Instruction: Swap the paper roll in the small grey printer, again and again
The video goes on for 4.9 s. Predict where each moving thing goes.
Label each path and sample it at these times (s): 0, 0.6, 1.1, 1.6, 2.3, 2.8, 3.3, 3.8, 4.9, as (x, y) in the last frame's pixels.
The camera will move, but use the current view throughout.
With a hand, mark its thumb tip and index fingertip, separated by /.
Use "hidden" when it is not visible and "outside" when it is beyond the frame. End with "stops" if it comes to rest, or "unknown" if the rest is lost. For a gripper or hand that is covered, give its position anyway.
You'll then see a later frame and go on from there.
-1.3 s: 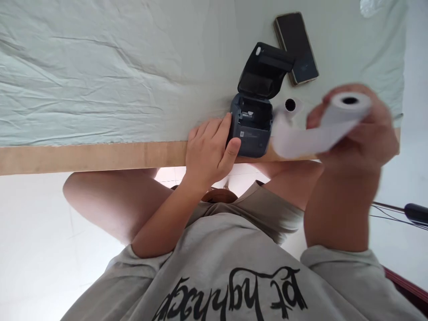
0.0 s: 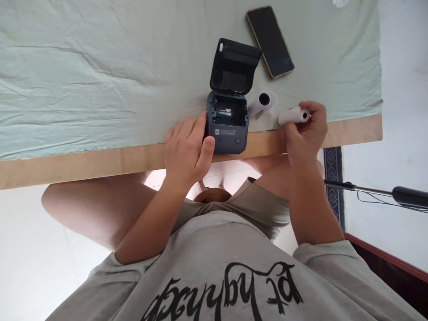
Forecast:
white paper roll with wide black core: (261, 103) (261, 103) (260, 105) (263, 108) (235, 100) (234, 102) (227, 115) (230, 133) (230, 133)
left hand: (215, 138)/(212, 113) (216, 137)/(209, 113) (215, 139)/(208, 114) (216, 140)/(208, 114) (217, 140)/(207, 115) (217, 140)/(205, 115) (216, 133)/(206, 116) (222, 132)/(209, 110) (223, 128)/(219, 108)
right hand: (289, 125)/(298, 106) (263, 120)/(279, 89) (252, 115)/(267, 90) (264, 111)/(261, 96) (231, 108)/(234, 100) (234, 109)/(233, 106) (233, 124)/(232, 129) (250, 117)/(252, 90) (237, 116)/(238, 95)

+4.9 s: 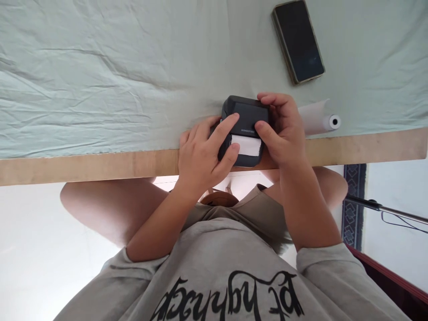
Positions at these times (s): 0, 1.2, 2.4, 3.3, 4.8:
left hand: (240, 141)/(236, 115) (237, 149)/(225, 121) (239, 149)/(225, 121) (240, 147)/(225, 121) (243, 150)/(223, 119)
right hand: (256, 126)/(259, 102) (275, 123)/(262, 106) (279, 120)/(266, 105) (275, 120)/(264, 105) (270, 123)/(263, 103)

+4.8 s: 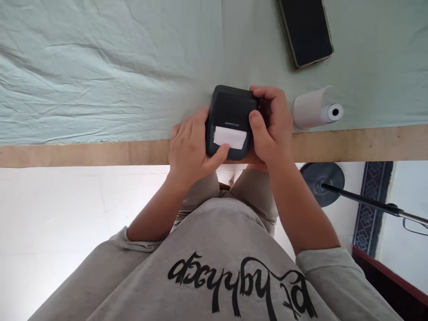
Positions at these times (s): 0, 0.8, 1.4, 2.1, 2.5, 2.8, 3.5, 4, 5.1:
white paper roll with wide black core: (230, 137) (230, 137) (230, 137) (230, 137) (230, 137) (230, 137) (230, 137) (233, 117) (371, 106)
left hand: (229, 145)/(211, 112) (228, 154)/(209, 112) (231, 152)/(208, 108) (240, 157)/(208, 111) (236, 160)/(210, 110) (236, 155)/(213, 111) (231, 151)/(211, 111) (231, 152)/(210, 111) (225, 150)/(210, 111)
right hand: (252, 116)/(249, 95) (248, 118)/(250, 97) (249, 118)/(249, 93) (256, 110)/(248, 93) (258, 110)/(255, 89) (254, 114)/(255, 90) (249, 101)/(259, 84) (241, 118)/(230, 107) (338, 117)/(362, 102)

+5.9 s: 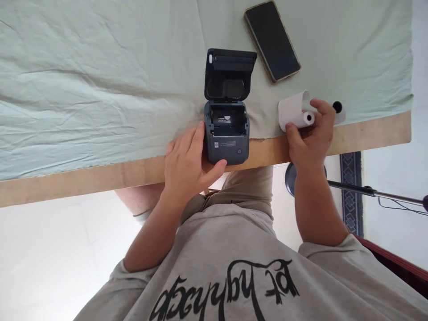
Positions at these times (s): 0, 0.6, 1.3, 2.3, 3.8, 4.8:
white paper roll with narrow core: (300, 117) (274, 121) hidden (273, 123) (230, 144) (230, 144)
left hand: (223, 159)/(204, 125) (223, 159)/(205, 124) (224, 159)/(204, 123) (223, 158)/(203, 124) (221, 149)/(206, 125) (221, 155)/(217, 128)
right hand: (286, 129)/(305, 104) (270, 133)/(274, 111) unknown

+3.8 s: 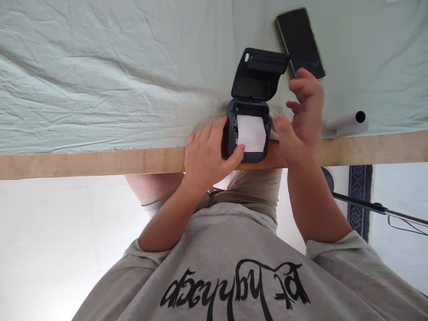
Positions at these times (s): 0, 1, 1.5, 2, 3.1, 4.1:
left hand: (239, 145)/(227, 121) (239, 151)/(237, 125) (246, 165)/(226, 120) (247, 164)/(226, 120) (242, 148)/(225, 122) (235, 151)/(228, 122)
right hand: (272, 121)/(282, 89) (257, 128)/(253, 106) (271, 123)/(267, 104) (269, 124)/(275, 101) (255, 126)/(247, 115) unknown

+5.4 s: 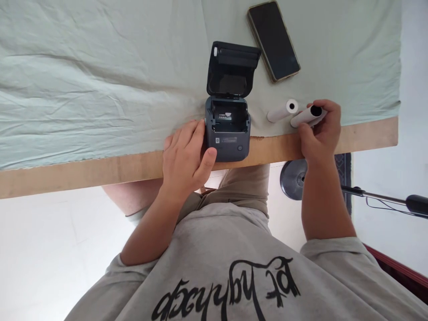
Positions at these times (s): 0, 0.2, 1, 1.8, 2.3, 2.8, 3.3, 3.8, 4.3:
white paper roll with wide black core: (311, 117) (309, 117) (235, 109) (228, 116) (229, 125) (232, 140) stops
left hand: (216, 150)/(209, 120) (216, 150)/(209, 120) (221, 152)/(204, 123) (222, 152)/(205, 123) (227, 133)/(212, 104) (223, 139)/(208, 102) (226, 143)/(223, 110) (229, 141)/(223, 119) (228, 155)/(211, 113)

